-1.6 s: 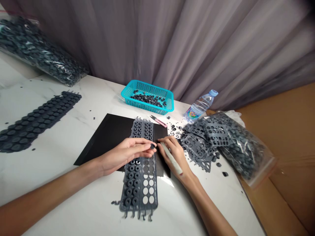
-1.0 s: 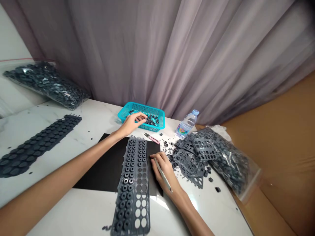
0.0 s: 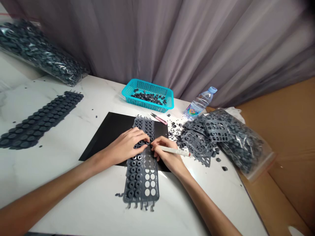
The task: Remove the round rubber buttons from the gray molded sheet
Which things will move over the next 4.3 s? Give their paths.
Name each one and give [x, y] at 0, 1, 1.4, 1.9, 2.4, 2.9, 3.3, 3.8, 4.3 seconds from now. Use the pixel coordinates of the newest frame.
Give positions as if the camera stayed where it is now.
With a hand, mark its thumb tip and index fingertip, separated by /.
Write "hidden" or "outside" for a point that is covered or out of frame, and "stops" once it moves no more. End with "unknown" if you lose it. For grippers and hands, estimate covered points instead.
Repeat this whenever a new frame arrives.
white craft knife: [172, 151] [175, 153] [183, 151] [174, 153] [175, 151] [175, 150] [176, 150] [172, 153] [177, 152]
round black rubber button: hidden [140, 116] [149, 138] [151, 138] hidden hidden hidden hidden hidden
round black rubber button: hidden hidden hidden hidden hidden [153, 139] [153, 139] [151, 136] [150, 132]
left hand: [147, 145]/[149, 143] [141, 120]/[142, 121] [149, 137]/[153, 136] [150, 136]/[154, 135] [157, 104]/[160, 104] [152, 142]/[155, 139] [153, 142]/[155, 139] [151, 125]/[152, 127] [146, 131]/[151, 130]
right hand: [155, 146]/[153, 146] [156, 144]/[156, 146] [167, 135]/[167, 137] [161, 139]/[158, 138] [164, 138]/[163, 137] [160, 143]/[159, 143] [160, 143]/[159, 143] [159, 145]/[159, 147] [165, 137]/[165, 136]

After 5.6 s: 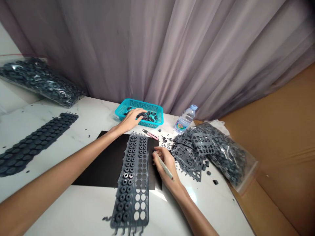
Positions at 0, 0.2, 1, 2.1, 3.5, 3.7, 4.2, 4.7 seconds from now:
left hand: [145, 118]/[147, 114] [144, 146]/[146, 142] [140, 158]/[142, 156] [136, 151]/[141, 151] [144, 122]/[148, 115] [146, 149]/[150, 146] [145, 158]/[148, 153] [146, 154]/[147, 155]
right hand: [155, 153]/[154, 151] [153, 154]/[153, 156] [146, 158]/[146, 160] [152, 155]/[151, 154] [156, 153]/[154, 153] [154, 153]/[153, 154] [150, 155]/[150, 156] [149, 157]/[150, 159]

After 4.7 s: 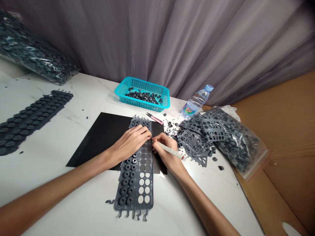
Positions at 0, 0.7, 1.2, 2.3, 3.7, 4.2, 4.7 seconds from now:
white craft knife: [169, 150] [165, 152] [156, 149] [159, 147] [167, 151] [164, 154] [167, 149]
round black rubber button: hidden hidden hidden hidden [145, 140] [135, 115] [141, 130]
left hand: [150, 138]/[151, 139] [140, 128]/[145, 131] [141, 124]/[146, 129] [144, 140]/[148, 137] [142, 140]/[146, 139] [135, 118]/[137, 120] [139, 129]/[144, 131]
right hand: [154, 141]/[154, 143] [162, 139]/[157, 133] [162, 139]/[156, 130] [164, 138]/[156, 135] [151, 144]/[151, 144] [150, 146]/[151, 148] [166, 140]/[160, 132]

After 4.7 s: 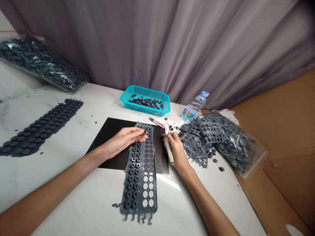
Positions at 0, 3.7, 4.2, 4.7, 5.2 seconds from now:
white craft knife: [169, 150] [161, 150] [165, 150] [165, 146] [176, 149]
left hand: [143, 131]/[147, 133] [145, 142]/[151, 136] [152, 142]/[155, 138] [151, 141]/[154, 139] [150, 142]/[153, 140]
right hand: [168, 142]/[162, 135] [207, 123]/[215, 110] [164, 145]/[162, 134] [169, 141]/[167, 137] [159, 139]/[158, 140]

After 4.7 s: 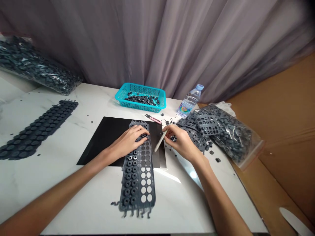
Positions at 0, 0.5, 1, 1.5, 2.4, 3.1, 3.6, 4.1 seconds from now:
white craft knife: [160, 141] [171, 143] [167, 143] [165, 143] [167, 142] [166, 140] [165, 140] [162, 141]
round black rubber button: hidden hidden [147, 138] [147, 139] [140, 119] hidden hidden hidden
left hand: [147, 137]/[150, 135] [146, 138]/[149, 136] [146, 138]/[149, 137] [146, 139]/[148, 138] [140, 115]/[141, 118] [144, 134]/[147, 133] [146, 134]/[147, 133] [139, 119]/[141, 120]
right hand: [165, 136]/[163, 132] [154, 135]/[153, 136] [152, 140]/[152, 139] [151, 140]/[151, 139] [153, 134]/[153, 136] [152, 137]/[151, 135] [151, 136]/[150, 136] [150, 137]/[151, 138]

